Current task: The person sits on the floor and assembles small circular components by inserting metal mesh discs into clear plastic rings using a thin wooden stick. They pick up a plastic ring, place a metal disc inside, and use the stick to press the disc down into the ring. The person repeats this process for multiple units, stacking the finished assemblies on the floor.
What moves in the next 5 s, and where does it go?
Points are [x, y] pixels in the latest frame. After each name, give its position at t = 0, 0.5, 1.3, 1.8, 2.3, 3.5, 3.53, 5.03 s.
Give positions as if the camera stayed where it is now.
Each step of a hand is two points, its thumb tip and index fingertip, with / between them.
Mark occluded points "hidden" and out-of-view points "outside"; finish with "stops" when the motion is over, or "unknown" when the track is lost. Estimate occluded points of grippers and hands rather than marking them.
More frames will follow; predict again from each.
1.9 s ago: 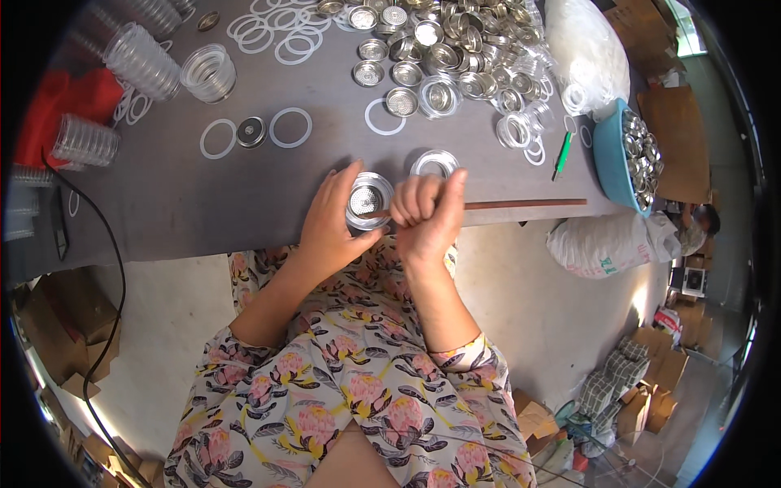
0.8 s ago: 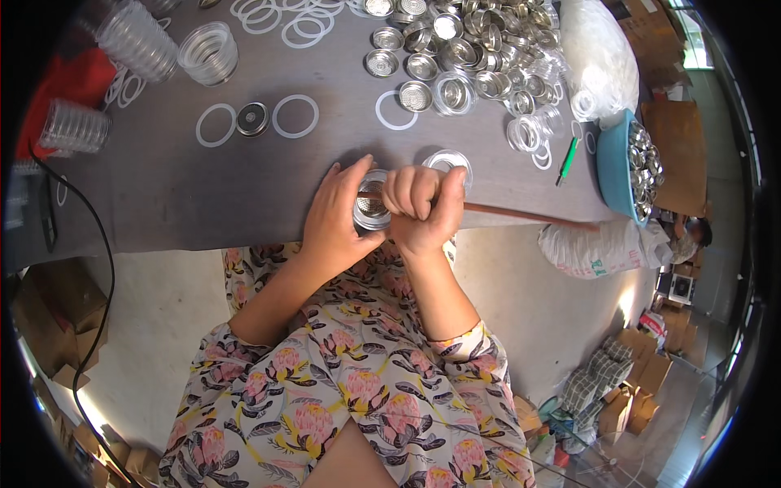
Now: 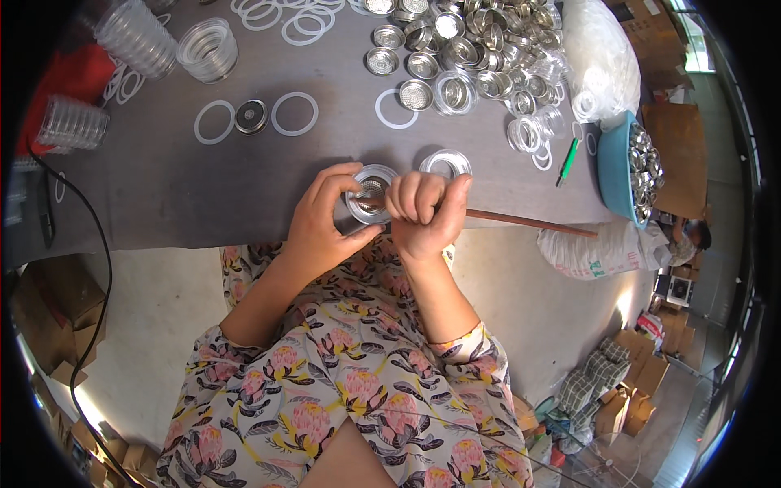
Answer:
thin wooden stick: [478, 213] [495, 236] [522, 202] [506, 220] [513, 210] [514, 218] [514, 218] [531, 211]
clear plastic ring: [372, 194] [402, 201] [396, 194] [397, 192] [389, 186] [394, 188] [394, 187] [387, 181]
metal mesh disc: [372, 194] [381, 194] [395, 193] [396, 191] [392, 187] [393, 187] [393, 187] [386, 181]
left hand: [373, 227]/[361, 188] [363, 211]/[365, 180] [398, 220]/[396, 160] [398, 219]/[399, 160] [383, 222]/[385, 192] [392, 216]/[391, 156] [392, 216]/[391, 156] [393, 211]/[382, 153]
right hand: [476, 178]/[429, 220] [452, 180]/[422, 229] [522, 161]/[478, 202] [506, 183]/[465, 229] [497, 175]/[457, 218] [499, 176]/[465, 227] [500, 176]/[464, 226] [546, 174]/[490, 204]

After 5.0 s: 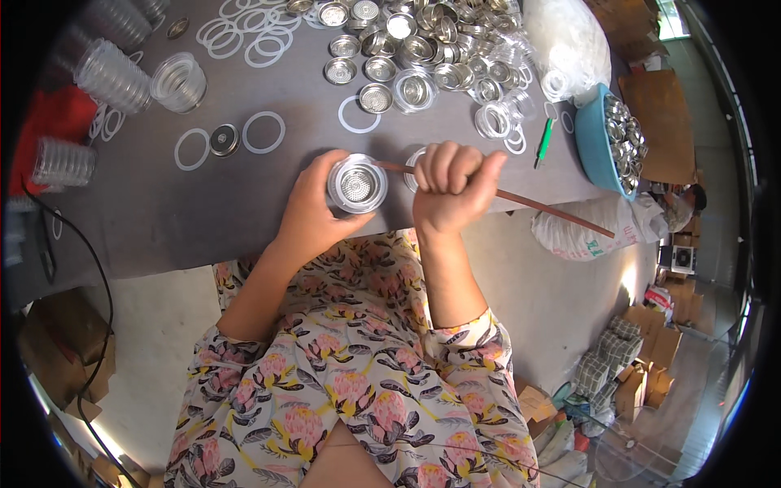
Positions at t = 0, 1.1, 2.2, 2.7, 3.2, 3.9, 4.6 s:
thin wooden stick: [498, 193] [490, 211] [493, 216] [487, 217] [496, 233] [493, 236] [438, 184]
clear plastic ring: [358, 184] [321, 173] [327, 200] [332, 198] [332, 198] [332, 198] [334, 210]
metal mesh disc: [356, 184] [317, 175] [364, 154] stops
white gasket ring: hidden [327, 143] [327, 143] [326, 146] [336, 193] [331, 198] [334, 208]
left hand: [367, 212]/[348, 157] [329, 199]/[331, 137] [331, 222]/[313, 170] [307, 169]/[316, 157] [319, 220]/[327, 209] [310, 198]/[308, 190] [346, 240]/[328, 178]
right hand: [507, 153]/[456, 191] [519, 182]/[464, 214] [512, 178]/[450, 214] [479, 182]/[446, 229] [507, 199]/[456, 237] [505, 198]/[452, 236] [401, 153]/[380, 215]

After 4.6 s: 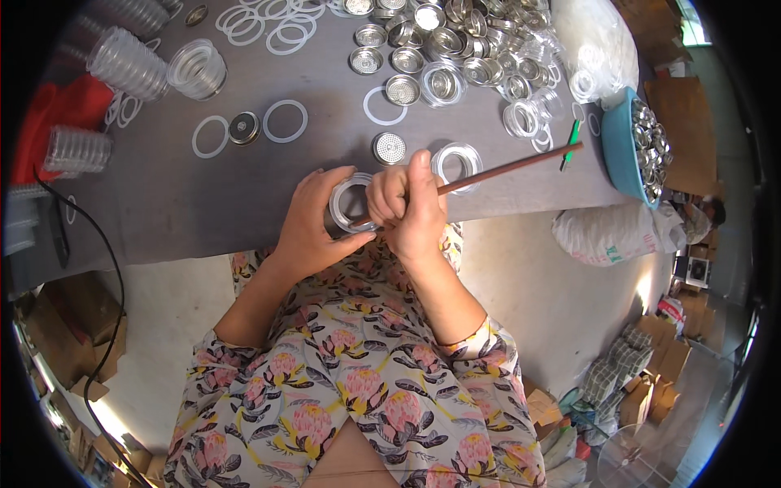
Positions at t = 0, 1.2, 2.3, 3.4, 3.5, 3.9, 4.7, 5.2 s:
thin wooden stick: [466, 182] [426, 196] [482, 168] [514, 200] [519, 200] [509, 205] [485, 159] [457, 165]
clear plastic ring: [356, 203] hidden [366, 193] [328, 180] [301, 162] [188, 54] stops
clear plastic ring: [456, 167] [455, 165] [365, 187] [330, 174] [301, 157] [184, 50] stops
clear plastic ring: [521, 118] [521, 118] [521, 118] [521, 118] [521, 118] [521, 118] [494, 114] [414, 161]
right hand: [429, 148]/[405, 211] [444, 193]/[449, 183] [470, 135]/[431, 191] [540, 157]/[495, 210] [559, 164]/[511, 213] [543, 177]/[499, 221] [475, 133]/[493, 127] [450, 182]/[438, 165]

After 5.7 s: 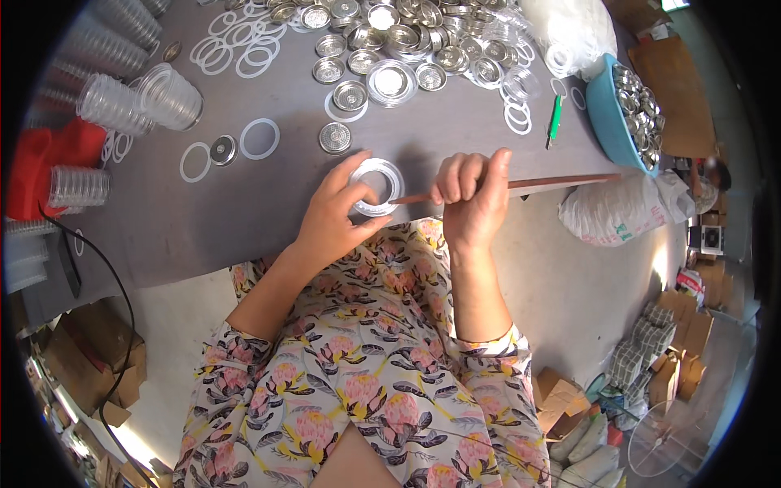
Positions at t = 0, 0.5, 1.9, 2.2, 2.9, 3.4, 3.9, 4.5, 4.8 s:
thin wooden stick: [512, 184] [477, 178] [491, 190] [478, 162] [470, 161] [472, 175] [480, 126] [506, 94] [456, 145]
clear plastic ring: [376, 187] [376, 189] [376, 185] [374, 185] [374, 182] [373, 185] [371, 181] [348, 172] [348, 171]
clear plastic ring: [520, 84] [520, 84] [520, 84] [520, 84] [520, 84] [520, 84] [518, 84] [516, 84] [443, 107]
left hand: [384, 220]/[371, 197] [385, 219]/[368, 190] [385, 214]/[366, 186] [384, 210]/[360, 156] [387, 208]/[357, 153] [386, 209]/[358, 153] [387, 207]/[359, 152] [372, 197]/[347, 144] [345, 181]/[334, 146]
right hand: [513, 151]/[472, 196] [461, 145]/[433, 198] [470, 155]/[447, 208] [460, 124]/[425, 177] [419, 109]/[404, 170] [451, 126]/[418, 182] [437, 93]/[410, 148] [511, 101]/[516, 88] [459, 149]/[454, 126]

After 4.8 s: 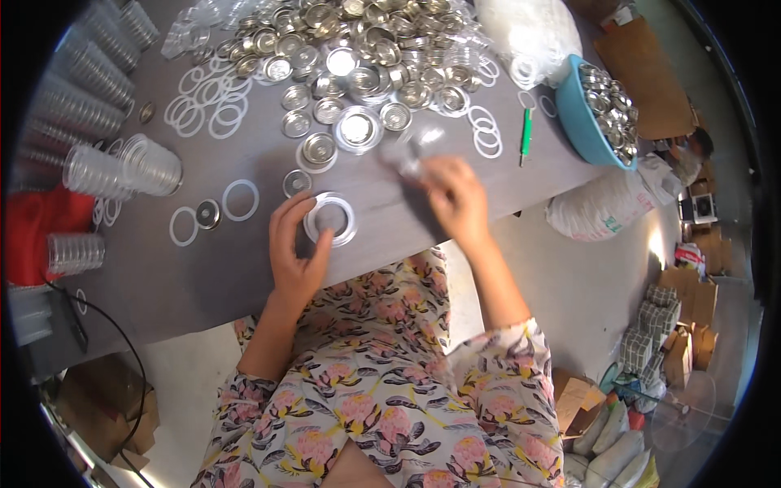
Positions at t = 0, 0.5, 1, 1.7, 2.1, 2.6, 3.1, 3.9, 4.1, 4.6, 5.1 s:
thin wooden stick: [430, 183] [463, 191] [433, 201] [498, 230] [453, 221] [432, 208] [417, 176] [451, 227] [488, 232] [432, 216] [389, 200]
clear plastic ring: [330, 220] [323, 218] [319, 220] [314, 224] [328, 243] [337, 245] [340, 244] [344, 245] [209, 204] [129, 153] [129, 150]
clear plastic ring: [412, 146] [381, 210] [370, 213] [318, 222] [327, 241] [332, 242] [335, 242] [340, 244] [206, 201] [126, 149] [122, 146]
white gasket ring: [316, 154] [319, 142] [374, 206] [318, 219] [327, 239] [333, 240] [336, 240] [342, 242] [207, 200] [126, 149] hidden
metal mesh disc: [207, 213] [207, 213] [207, 213] [207, 213] [207, 213] [207, 213] [207, 213] [207, 213] [207, 213] [207, 213] [231, 171]
left hand: [326, 233]/[311, 202] [317, 163]/[313, 154] [358, 204]/[354, 189] [326, 243]/[316, 182] [352, 273]/[324, 210] [356, 270]/[325, 213] [357, 268]/[325, 211] [356, 269]/[334, 213] [245, 223]/[177, 182] [147, 151]/[98, 138] [292, 212]/[265, 158]
right hand: [433, 185]/[425, 164] [436, 197]/[424, 189] [415, 207]/[401, 198] [493, 201]/[472, 242] [443, 192]/[415, 257] [393, 177]/[376, 234] [356, 153]/[360, 220] [466, 185]/[434, 243] [518, 193]/[474, 244] [496, 196]/[428, 196] [362, 194]/[391, 151]

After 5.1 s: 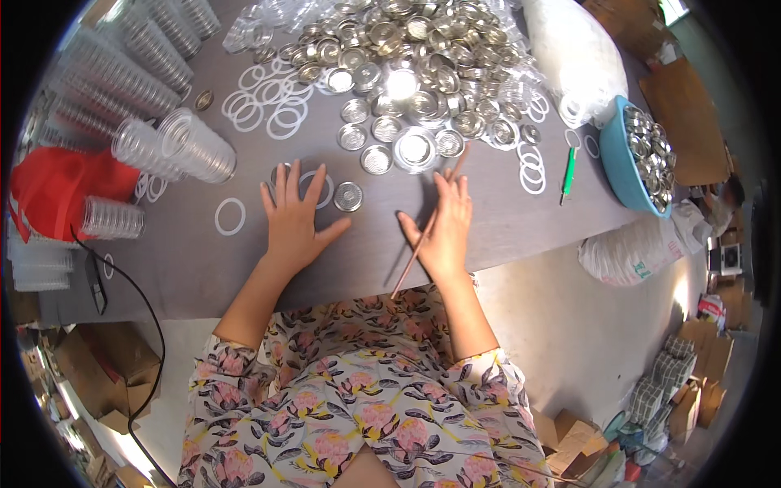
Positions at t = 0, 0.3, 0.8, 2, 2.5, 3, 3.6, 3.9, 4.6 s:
thin wooden stick: [431, 222] [464, 227] [463, 226] [459, 225] [452, 261] [429, 265] [438, 270] [425, 270] [419, 264]
metal mesh disc: [281, 173] [286, 155] stops
white gasket ring: [315, 189] [315, 189] [315, 189] [315, 189] [315, 189] [296, 197] [387, 237] stops
white gasket ring: [229, 216] [229, 216] [229, 216] [229, 216] [229, 216] [229, 216] [229, 216] [229, 216] [261, 194]
clear plastic ring: hidden hidden hidden [380, 137] [390, 240] stops
clear ring with metal insert: [414, 150] [414, 150] hidden [353, 108] stops
left hand: [336, 221]/[316, 166] [423, 205]/[436, 157] [394, 140]/[401, 116] [379, 128]/[373, 108] [384, 273]/[390, 250] [301, 220]/[300, 209] [385, 267]/[391, 260] [337, 246]/[337, 224] [248, 191]/[244, 188]
right hand: [406, 213]/[438, 176] [453, 208]/[481, 183] [449, 208]/[473, 185] [451, 205]/[471, 185] [433, 233]/[440, 213] [407, 246]/[419, 223] [421, 244]/[428, 229] [392, 267]/[413, 235] [397, 248]/[410, 225]

